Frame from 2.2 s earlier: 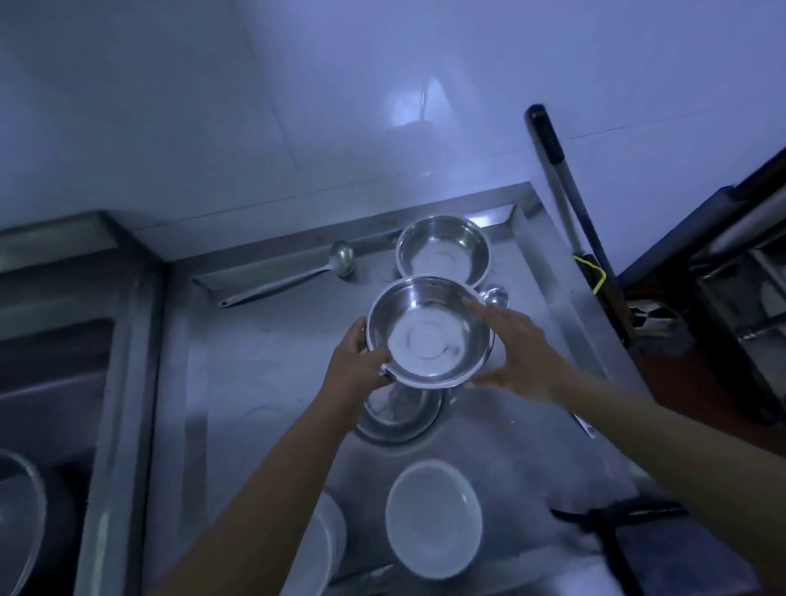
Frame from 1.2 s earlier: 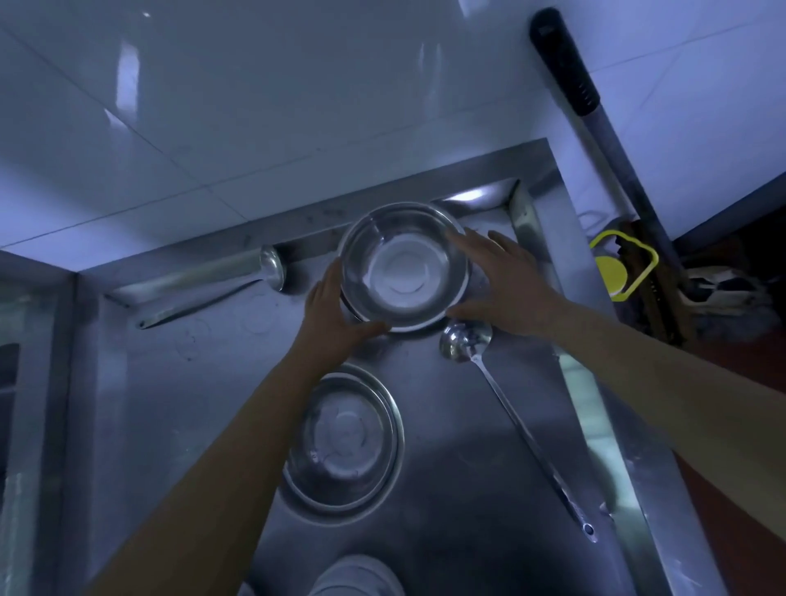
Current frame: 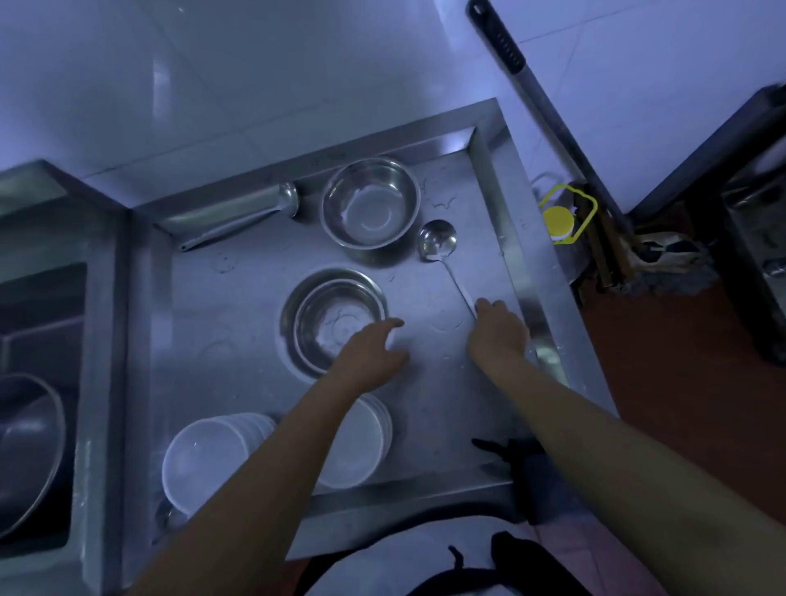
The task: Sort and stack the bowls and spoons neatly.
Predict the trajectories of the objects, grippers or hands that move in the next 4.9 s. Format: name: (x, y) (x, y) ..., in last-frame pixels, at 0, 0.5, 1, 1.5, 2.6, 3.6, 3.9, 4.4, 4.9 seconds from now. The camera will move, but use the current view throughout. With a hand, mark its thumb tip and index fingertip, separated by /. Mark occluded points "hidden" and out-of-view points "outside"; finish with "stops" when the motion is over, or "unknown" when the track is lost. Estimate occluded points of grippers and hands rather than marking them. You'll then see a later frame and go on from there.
stainless steel bowl: (370, 204) (370, 204) (370, 204) (370, 204) (363, 210) (322, 186) (377, 218) (379, 195) (411, 217)
steel ladle: (459, 286) (436, 351) (435, 367) stops
dark folded rag: (540, 477) (540, 477) (548, 489) (545, 418) (426, 134) (371, 195) (315, 191) stops
left hand: (405, 351)/(401, 319) (391, 429)/(386, 399) (374, 433)/(381, 403) (370, 356)/(376, 334) (341, 239)/(324, 222) (303, 218)/(280, 204) (342, 244)/(329, 220) (350, 222)/(334, 206) (375, 238)/(368, 215)
right hand: (482, 329)/(481, 312) (446, 403)/(445, 384) (545, 490)/(541, 436) (552, 412)/(533, 383) (417, 191)/(413, 165) (367, 250)/(359, 235) (428, 197)/(440, 173) (393, 257)/(393, 253) (451, 213)/(449, 190)

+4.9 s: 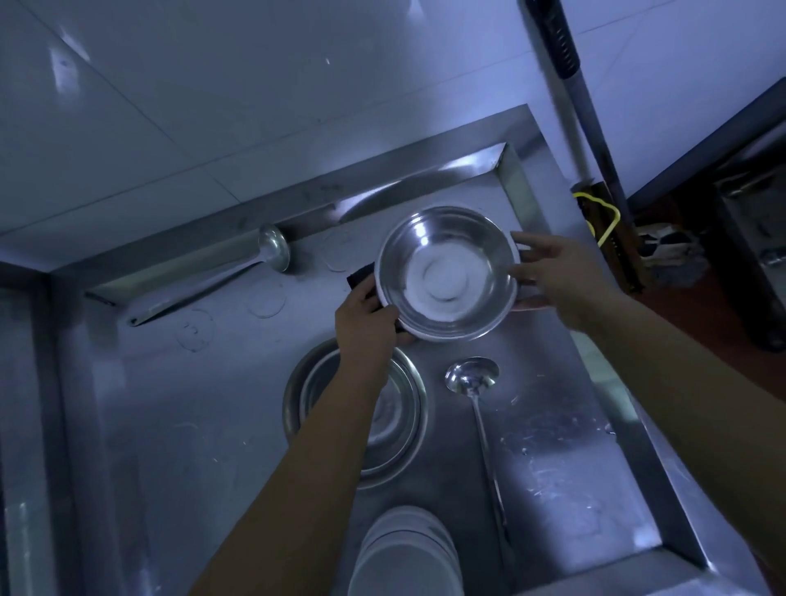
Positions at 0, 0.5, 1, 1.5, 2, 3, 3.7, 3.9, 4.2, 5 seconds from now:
stainless steel bowl: (447, 273) (499, 210) (479, 214) (483, 241) stops
stack of white bowls: (405, 557) (405, 557) (405, 557) (405, 557) (405, 557) (405, 554) (448, 350) (470, 223) (478, 184) (487, 192)
dark folded rag: (366, 283) (407, 280) (415, 305) (417, 315) (537, 502) (621, 527) stops
left hand: (406, 309)/(392, 276) (426, 340)/(415, 286) (384, 319)/(382, 289) (372, 324)/(384, 316) (499, 515)/(515, 493) outside/(352, 588) (450, 441)/(414, 359) (459, 303)/(431, 218) (465, 243)/(444, 183) (447, 258)/(422, 183)
right hand: (506, 271)/(499, 241) (538, 251)/(538, 225) (507, 251)/(533, 245) (440, 350)/(455, 277) (591, 506)/(589, 476) outside/(418, 535) (495, 427)/(490, 330) (496, 301)/(511, 191) (495, 236)/(514, 154) (503, 259)/(516, 154)

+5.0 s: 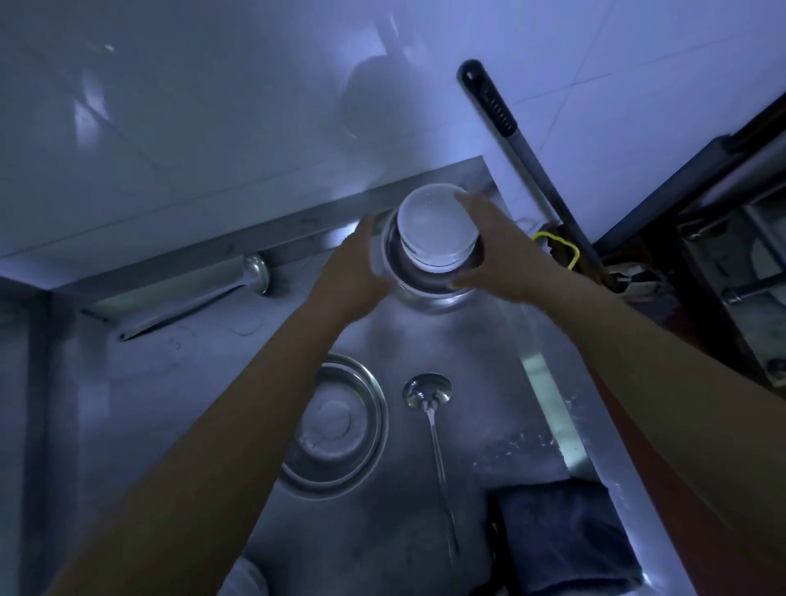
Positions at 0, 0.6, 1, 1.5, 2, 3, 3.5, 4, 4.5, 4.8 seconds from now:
stack of white bowls: (246, 579) (246, 579) (240, 565) (259, 554) (391, 443) (444, 178) stops
steel ladle: (438, 457) (438, 457) (438, 457) (438, 457) (438, 457) (438, 457) (438, 457) (438, 457) (426, 468) (439, 466)
steel ladle: (201, 304) (201, 304) (201, 304) (201, 304) (201, 304) (201, 304) (201, 304) (201, 304) (219, 318) (226, 420)
left hand: (397, 281)/(378, 218) outside outside outside (394, 524)/(345, 435) (431, 244)/(410, 178) (434, 254)/(407, 173) (233, 323)/(206, 292) (195, 339)/(207, 329) (229, 431)/(225, 413)
right hand: (447, 283)/(458, 197) outside/(241, 576) outside outside/(191, 589) (415, 515)/(393, 424) (464, 224)/(469, 146) (457, 238)/(479, 141) (406, 493)/(450, 432) (432, 489)/(425, 488) (443, 490)/(437, 483)

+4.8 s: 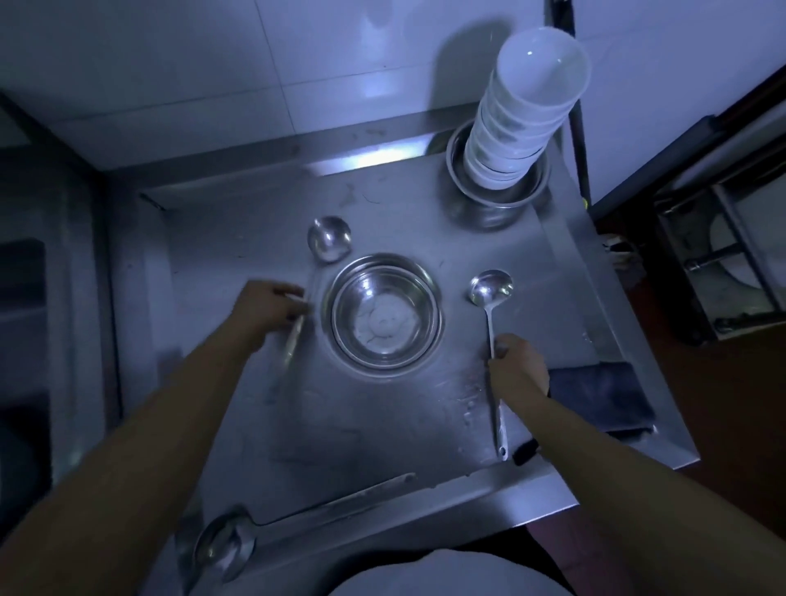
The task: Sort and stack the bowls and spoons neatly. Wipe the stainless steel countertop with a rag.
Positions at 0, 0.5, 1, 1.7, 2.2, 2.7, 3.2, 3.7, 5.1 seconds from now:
steel ladle: (493, 350) (523, 298) stops
steel ladle: (305, 301) (455, 387) (510, 375) (522, 295) (512, 297) stops
steel ladle: (297, 514) (297, 514) (297, 514) (308, 523) (449, 340) (508, 325) (524, 292) stops
dark folded rag: (593, 399) (593, 399) (593, 399) (593, 399) (593, 399) (593, 399) (593, 399) (584, 405) (411, 229)
left hand: (310, 309)/(302, 296) (464, 411)/(465, 395) (463, 437)/(462, 414) (367, 503)/(373, 488) (424, 355)/(422, 354) (485, 395)/(488, 391) (433, 478)/(393, 423) (412, 484)/(381, 433) (399, 210)/(398, 192)
right hand: (500, 365)/(495, 360) (476, 358)/(473, 359) (512, 379)/(512, 372) (537, 293)/(540, 290) (501, 389)/(494, 393) (494, 338)/(499, 326) (541, 297)/(531, 290) (577, 387)/(557, 358) (445, 237)/(444, 213)

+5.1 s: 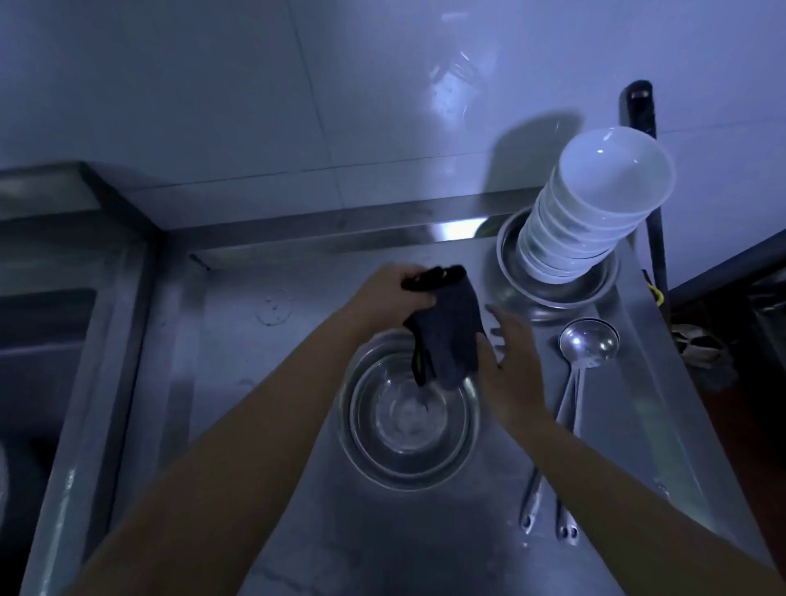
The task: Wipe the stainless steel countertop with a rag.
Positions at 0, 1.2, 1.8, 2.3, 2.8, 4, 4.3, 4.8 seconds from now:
dark folded rag: (445, 326) (254, 280) (313, 348) (222, 486) (216, 526) (332, 499) (327, 368) (308, 403)
left hand: (434, 304)/(436, 283) (279, 288)/(260, 262) (348, 321)/(327, 293) (248, 448)/(219, 417) (243, 474)/(205, 456) (331, 543)/(349, 493) (346, 384)/(346, 348) (350, 372)/(326, 339)
right hand: (484, 337)/(486, 309) (474, 363)/(487, 332) (474, 363)/(484, 331) (478, 371)/(488, 341) (476, 385)/(486, 351) (479, 378)/(486, 346) stops

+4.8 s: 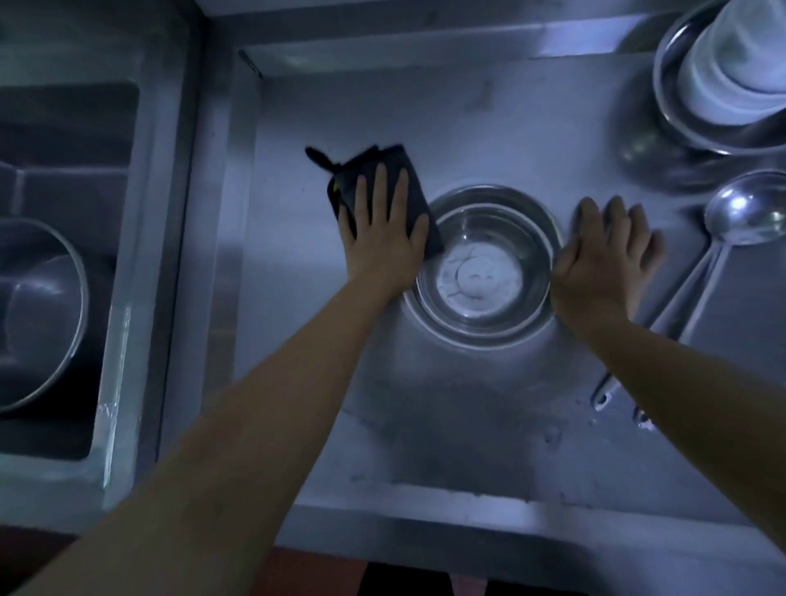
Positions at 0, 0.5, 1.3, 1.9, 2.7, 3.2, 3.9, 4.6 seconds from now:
dark folded rag: (382, 206) (432, 442) (294, 270) (234, 186) (216, 398) (258, 339) (547, 513) (381, 399)
left hand: (420, 216)/(395, 175) (484, 460)/(454, 401) (162, 472)/(118, 483) (169, 466)/(114, 486) (166, 472)/(113, 485) (157, 479)/(113, 486) (268, 480)/(227, 461) (312, 464)/(278, 455)
right hand: (579, 239)/(594, 205) (574, 248)/(586, 212) (256, 296)/(259, 241) (211, 197)/(215, 150) (232, 426)/(188, 401) (247, 370)/(241, 314) (544, 558)/(535, 488) (351, 428)/(368, 370)

